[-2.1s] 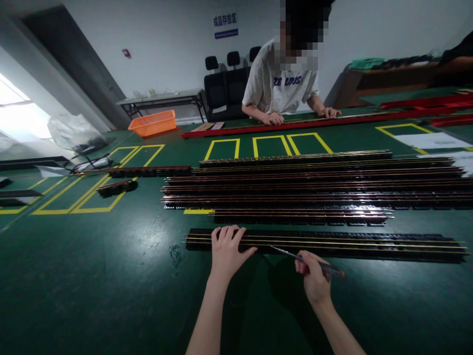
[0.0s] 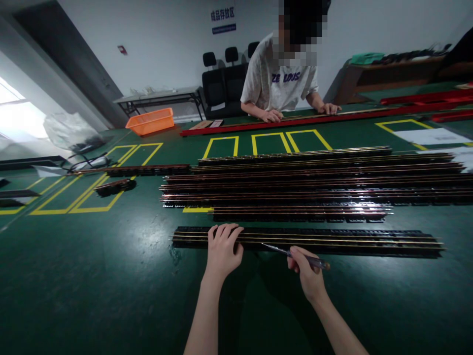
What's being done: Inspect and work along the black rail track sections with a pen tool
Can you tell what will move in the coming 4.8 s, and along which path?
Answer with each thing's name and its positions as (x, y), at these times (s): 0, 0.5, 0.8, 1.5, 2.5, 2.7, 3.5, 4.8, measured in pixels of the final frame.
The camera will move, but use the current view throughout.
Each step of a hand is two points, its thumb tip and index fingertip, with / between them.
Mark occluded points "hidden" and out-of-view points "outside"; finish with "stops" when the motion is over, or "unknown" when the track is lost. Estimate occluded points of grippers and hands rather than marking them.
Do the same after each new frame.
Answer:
black rail section with brass strips: (305, 240) (304, 240) (304, 240) (304, 240) (304, 240) (305, 240) (297, 240) (294, 240)
pen-like screwdriver with orange cap: (297, 255) (299, 256) (300, 256) (302, 257) (309, 259) (308, 259) (301, 257) (297, 257)
left hand: (238, 242)/(244, 230) (242, 244)/(245, 229) (251, 244)/(246, 231) (253, 243)/(245, 231) (252, 243)/(245, 231) (253, 243)/(245, 231) (247, 243)/(240, 232) (250, 245)/(247, 229)
right hand: (291, 247)/(290, 269) (292, 247)/(293, 269) (293, 247)/(293, 269) (295, 247)/(296, 269) (303, 249)/(303, 270) (302, 248)/(302, 270) (294, 249)/(294, 271) (289, 249)/(291, 270)

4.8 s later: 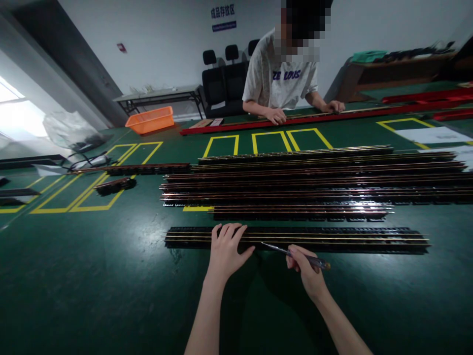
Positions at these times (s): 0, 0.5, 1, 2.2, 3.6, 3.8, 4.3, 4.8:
black rail section with brass strips: (294, 239) (290, 239) (290, 239) (289, 239) (285, 239) stops
pen-like screwdriver with orange cap: (297, 255) (292, 257) (295, 255) (306, 258) stops
right hand: (290, 248)/(291, 269) (283, 249)/(287, 269) (288, 247)/(288, 269) (300, 247)/(299, 269) stops

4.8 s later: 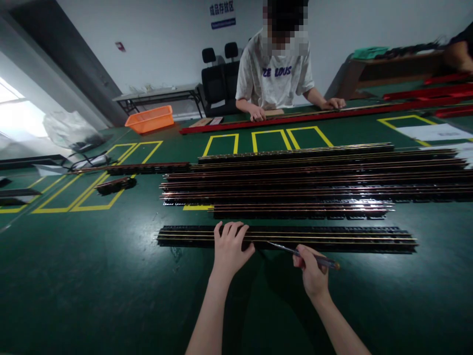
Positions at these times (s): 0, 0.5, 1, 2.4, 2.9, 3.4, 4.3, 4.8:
black rail section with brass strips: (284, 237) (278, 236) (275, 236) (275, 237) (276, 237) (275, 236) (270, 237) (269, 237)

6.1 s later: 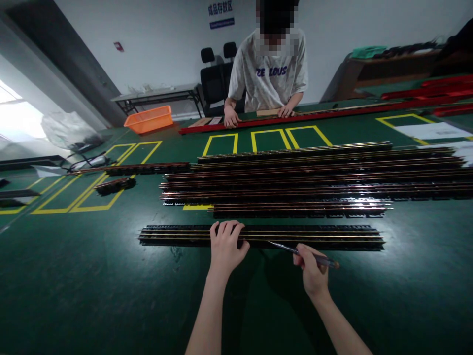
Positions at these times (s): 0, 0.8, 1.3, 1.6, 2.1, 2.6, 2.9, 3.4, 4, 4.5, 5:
black rail section with brass strips: (260, 236) (260, 235) (259, 235) (259, 235) (259, 236) (259, 235) (258, 236) (259, 236) (248, 235) (244, 236) (244, 236)
pen-like screwdriver with orange cap: (305, 254) (309, 255) (309, 255) (309, 255) (310, 256) (314, 259) (313, 257) (313, 257) (300, 254) (293, 253) (293, 253)
left hand: (243, 238)/(245, 228) (242, 238)/(246, 228) (242, 239)/(246, 229) (244, 238)/(246, 229) (249, 240)/(248, 228) (254, 241)/(249, 228) (257, 241)/(249, 228) (256, 240)/(249, 229) (245, 239)/(240, 228) (240, 239)/(238, 228) (240, 239)/(239, 228)
right hand: (299, 244)/(297, 265) (302, 245)/(301, 265) (302, 245)/(300, 265) (301, 244)/(300, 265) (303, 246)/(302, 266) (307, 248)/(305, 267) (306, 246)/(305, 266) (306, 246)/(305, 267) (293, 244)/(293, 266) (285, 245)/(286, 266) (285, 245)/(286, 267)

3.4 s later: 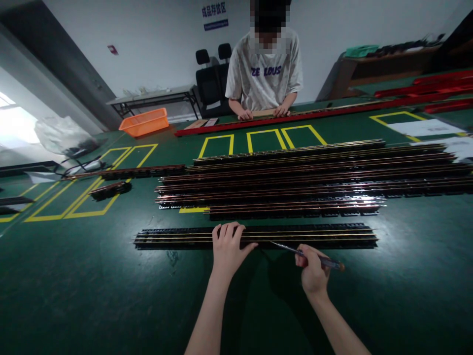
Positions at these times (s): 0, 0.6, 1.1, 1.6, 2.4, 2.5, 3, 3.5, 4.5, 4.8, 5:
black rail section with brass strips: (256, 237) (245, 236) (241, 237) stops
pen-like screwdriver with orange cap: (309, 256) (296, 254) (290, 253) (289, 253) (289, 253) (290, 253) (293, 253) (295, 253) (300, 254) stops
left hand: (254, 241)/(245, 230) (242, 240)/(237, 230) (237, 241)/(235, 229) (237, 241)/(236, 229) (238, 241)/(242, 229) (239, 241)/(243, 229) (238, 241)/(244, 228) (235, 240)/(241, 228) (236, 242)/(241, 229) (242, 244)/(243, 228) (246, 244)/(245, 228)
right hand: (302, 246)/(302, 267) (289, 244)/(290, 267) (281, 245)/(283, 267) (281, 246)/(283, 267) (279, 247)/(285, 267) (280, 247)/(284, 268) (285, 244)/(287, 265) (288, 243)/(290, 266) (292, 243)/(293, 265) stops

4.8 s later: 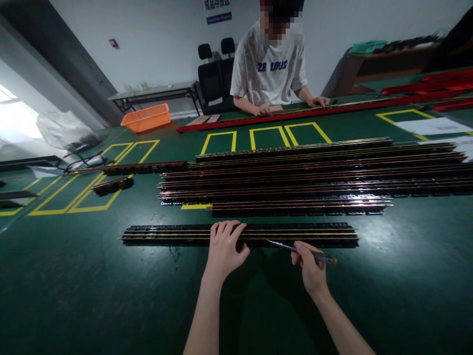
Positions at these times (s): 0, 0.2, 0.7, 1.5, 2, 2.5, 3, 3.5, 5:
black rail section with brass strips: (240, 234) (240, 234) (240, 234) (236, 234) (235, 233) (235, 234) (232, 234) stops

